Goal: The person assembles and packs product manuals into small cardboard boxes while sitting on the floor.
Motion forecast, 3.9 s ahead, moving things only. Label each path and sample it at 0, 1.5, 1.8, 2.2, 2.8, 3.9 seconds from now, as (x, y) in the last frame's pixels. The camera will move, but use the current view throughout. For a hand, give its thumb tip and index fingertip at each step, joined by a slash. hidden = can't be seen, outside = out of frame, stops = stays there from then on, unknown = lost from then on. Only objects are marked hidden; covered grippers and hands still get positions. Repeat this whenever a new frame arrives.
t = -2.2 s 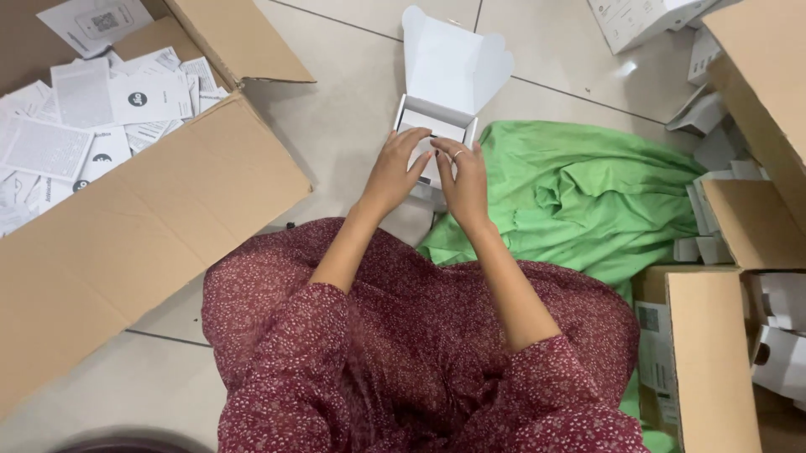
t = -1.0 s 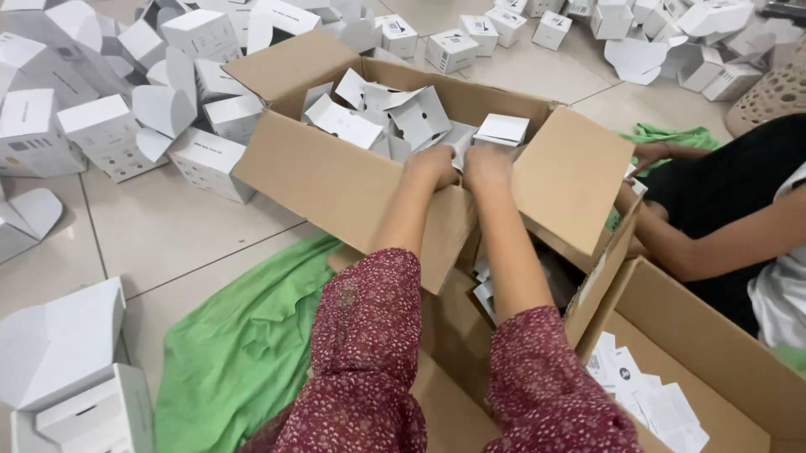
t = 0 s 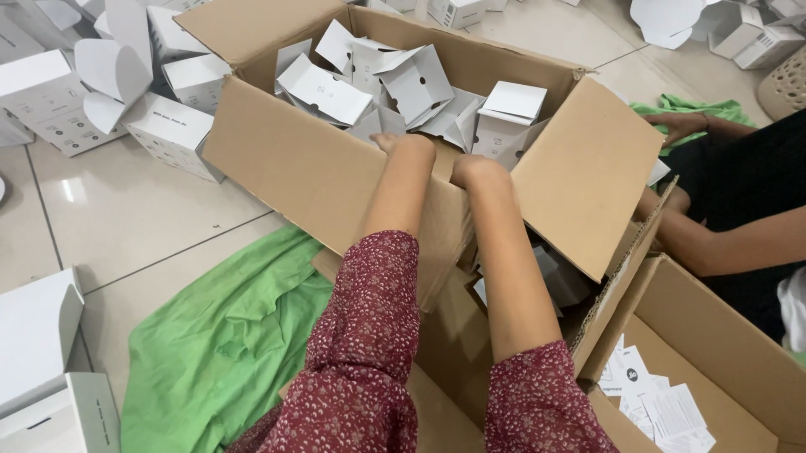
white product box with hinged lid: (53, 409) (53, 409) (53, 409) (53, 409) (53, 409) (36, 434)
white cardboard insert with printed icons: hidden (435, 75) (407, 26) outside outside outside
left hand: (419, 139)/(399, 121) (449, 110)/(427, 57) (279, 110)/(136, 39) outside outside outside
right hand: (439, 196)/(455, 167) (478, 51)/(484, 33) (482, 25)/(490, 1) outside outside outside

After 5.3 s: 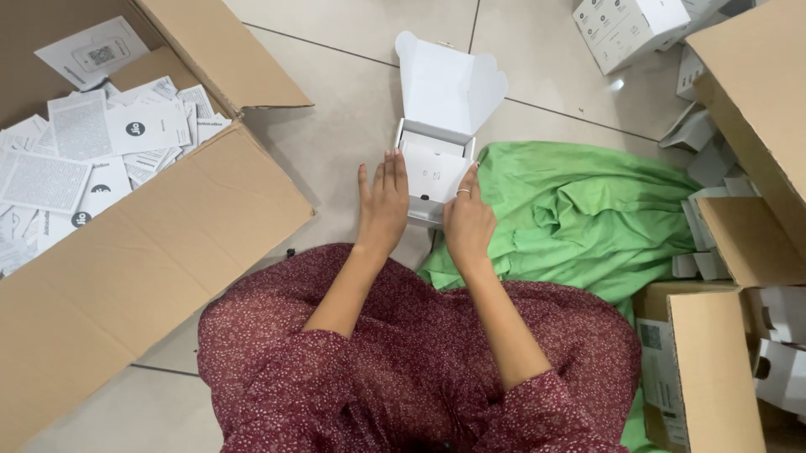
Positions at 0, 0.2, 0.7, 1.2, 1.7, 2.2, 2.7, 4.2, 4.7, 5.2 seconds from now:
white product box with hinged lid: (435, 164) (435, 165) (431, 164) (429, 164) (417, 180) (422, 182) (423, 197) (404, 172) (346, 160) (356, 195)
white cardboard insert with printed icons: (435, 171) (434, 174) (428, 173) (429, 155) (418, 191) (418, 191) (418, 191) hidden hidden hidden
large brown carton of manuals: (113, 176) (113, 176) (113, 176) (113, 176) (113, 176) (113, 176) (113, 176) (113, 176) (54, 167) (70, 171)
left hand: (395, 192)/(394, 151) (392, 187)/(397, 150) (408, 206)/(394, 151) (384, 175)/(390, 149) (380, 71)/(362, 90) (392, 142)/(393, 128) (389, 196)/(391, 185) (385, 227)/(404, 181) (267, 145)/(237, 118) (332, 259)/(371, 253)
right hand: (456, 203)/(475, 170) (458, 204)/(476, 170) (441, 205)/(474, 168) (444, 191)/(467, 165) (475, 102)/(497, 94) (481, 180)/(502, 159) (455, 206)/(461, 199) (403, 230)/(424, 165) (363, 224)/(359, 160) (386, 258)/(379, 222)

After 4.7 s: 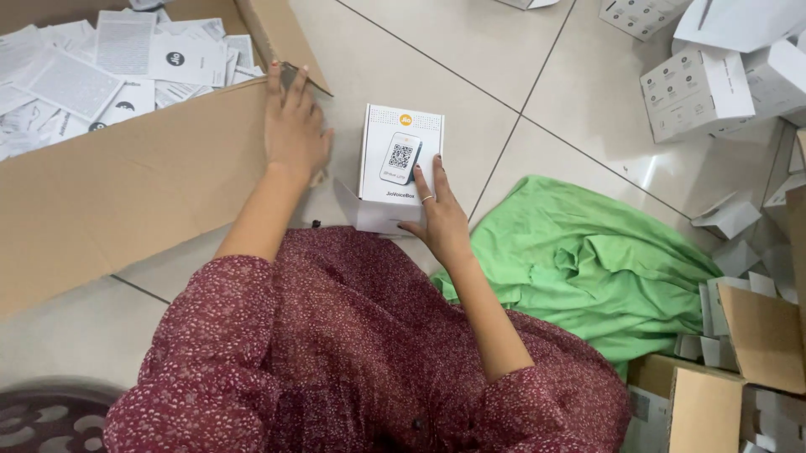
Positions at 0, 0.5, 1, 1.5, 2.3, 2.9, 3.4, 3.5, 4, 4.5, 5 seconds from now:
white product box with hinged lid: (399, 164) (400, 198) hidden hidden hidden hidden hidden hidden hidden hidden hidden
white product box with hinged lid: (695, 93) (695, 93) (695, 93) (695, 93) (695, 93) (696, 86) (553, 199) (525, 200) (475, 203) (469, 201) (415, 213)
open white product box with spread flaps: hidden hidden hidden hidden hidden (719, 17) (656, 121) (635, 111) (511, 94) stops
large brown carton of manuals: (132, 107) (138, 115) (138, 115) (138, 115) (138, 115) (138, 115) (138, 115) (138, 115) (138, 115) (105, 113) (121, 144)
left hand: (333, 132)/(312, 101) (365, 254)/(404, 257) (424, 76)/(437, 28) (505, 189)/(528, 146) (586, 197)/(644, 159) (683, 126)/(731, 110) (522, 227)/(536, 213) (472, 236)/(487, 221) (438, 214)/(445, 187) (269, 147)/(201, 94) (229, 57)/(216, 56)
right hand: (401, 228)/(416, 165) (415, 266)/(420, 229) (432, 71)/(447, 27) (530, 196)/(543, 171) (561, 253)/(594, 237) (535, 289)/(558, 269) (561, 271)/(577, 255) (562, 263)/(598, 244) (464, 247)/(457, 236) (458, 240)/(453, 235) (297, 110)/(295, 95)

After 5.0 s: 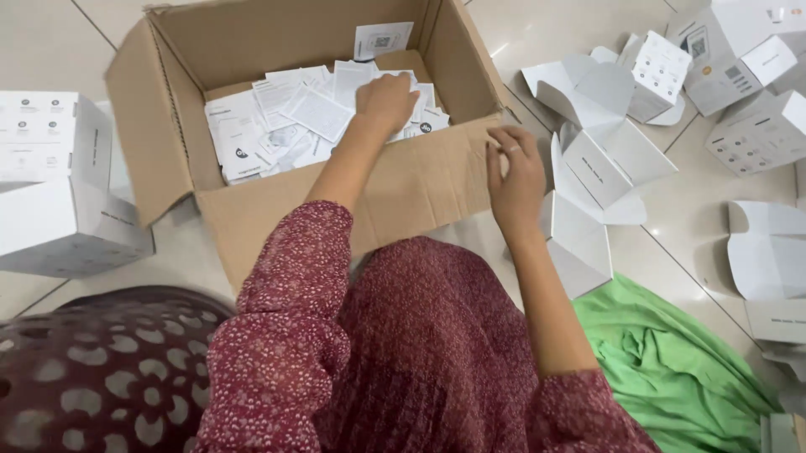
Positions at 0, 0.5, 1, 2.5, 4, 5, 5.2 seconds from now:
large brown carton of manuals: (321, 138) (302, 144) stops
bunch of printed paper manuals: hidden hidden (364, 98) (415, 61) (389, 57) (425, 50) (428, 52)
left hand: (417, 93)/(403, 90) (382, 129)/(389, 91) (352, 95)/(346, 88) (386, 140)/(365, 88) (378, 73)/(366, 72) (398, 87)/(407, 81) (395, 72)/(406, 64)
right hand: (490, 146)/(492, 134) (397, 129)/(398, 119) (382, 111)/(409, 86) (442, 89)/(441, 80) (414, 74)/(412, 75) (432, 83)/(453, 64) (435, 84)/(457, 67)

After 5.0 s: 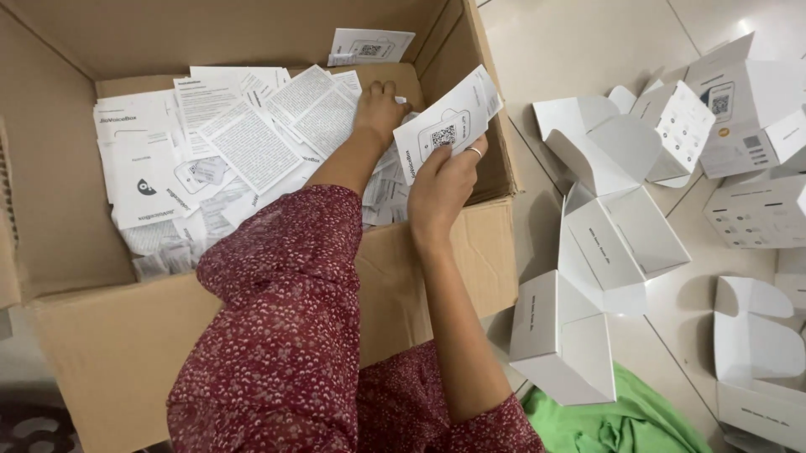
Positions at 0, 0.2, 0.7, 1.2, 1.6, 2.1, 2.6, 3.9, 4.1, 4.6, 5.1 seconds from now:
white product box with hinged lid: (563, 337) (563, 337) (563, 337) (563, 337) (571, 338) (577, 331) (577, 341) (546, 332) stops
bunch of printed paper manuals: (447, 126) (451, 130) (588, 220) (598, 342) (580, 352) (612, 379) (612, 379) hidden hidden hidden hidden
small white paper slip: (401, 103) (402, 108) (505, 167) hidden hidden hidden hidden hidden hidden hidden hidden
left hand: (396, 119)/(408, 110) (396, 107)/(409, 99) (511, 166)/(501, 157) (579, 308)/(581, 300) (543, 323)/(545, 296) (576, 324)/(582, 296) (616, 352)/(623, 326) outside outside outside outside
right hand: (446, 149)/(474, 129) (449, 152)/(479, 132) (565, 230)/(579, 217) (612, 342)/(623, 329) (604, 372)/(629, 366) (614, 386)/(629, 359) (660, 398)/(672, 386) outside outside outside outside

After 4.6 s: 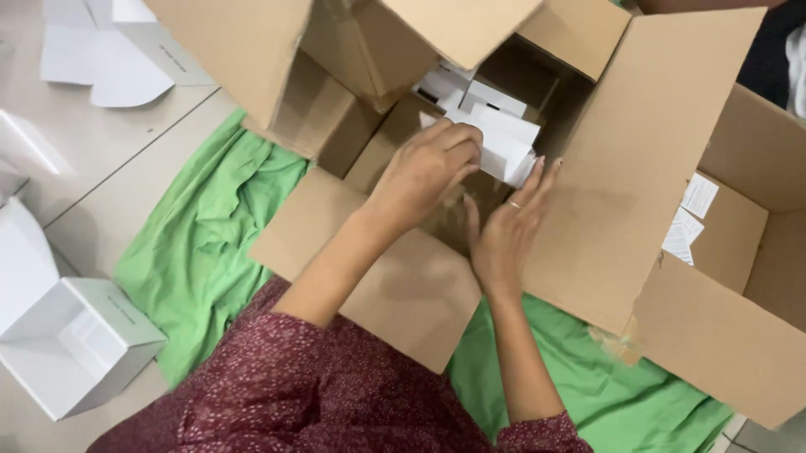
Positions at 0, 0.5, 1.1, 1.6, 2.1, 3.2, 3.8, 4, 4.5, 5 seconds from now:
folded white cardboard tray with slot: (494, 141) (157, 261) outside outside outside outside stops
brown carton of white inserts: (353, 44) (353, 44) (353, 44) (353, 44) hidden (342, 43) (408, 61) (378, 102) (371, 97) (241, 97)
white cardboard insert with printed icons: hidden hidden hidden hidden hidden (326, 47) (326, 47) (495, 91) (493, 36) outside
left hand: (453, 171)/(466, 161) (95, 345)/(61, 307) outside outside outside (64, 356)/(21, 333) (424, 51)/(439, 20) (497, 90)/(512, 17) (490, 68)/outside outside
right hand: (468, 199)/(542, 162) (221, 275)/(224, 221) outside outside outside (156, 80)/(152, 78) (434, 138)/(441, 155) (415, 182)/(423, 178) (392, 169)/(411, 163) (132, 245)/(98, 146)

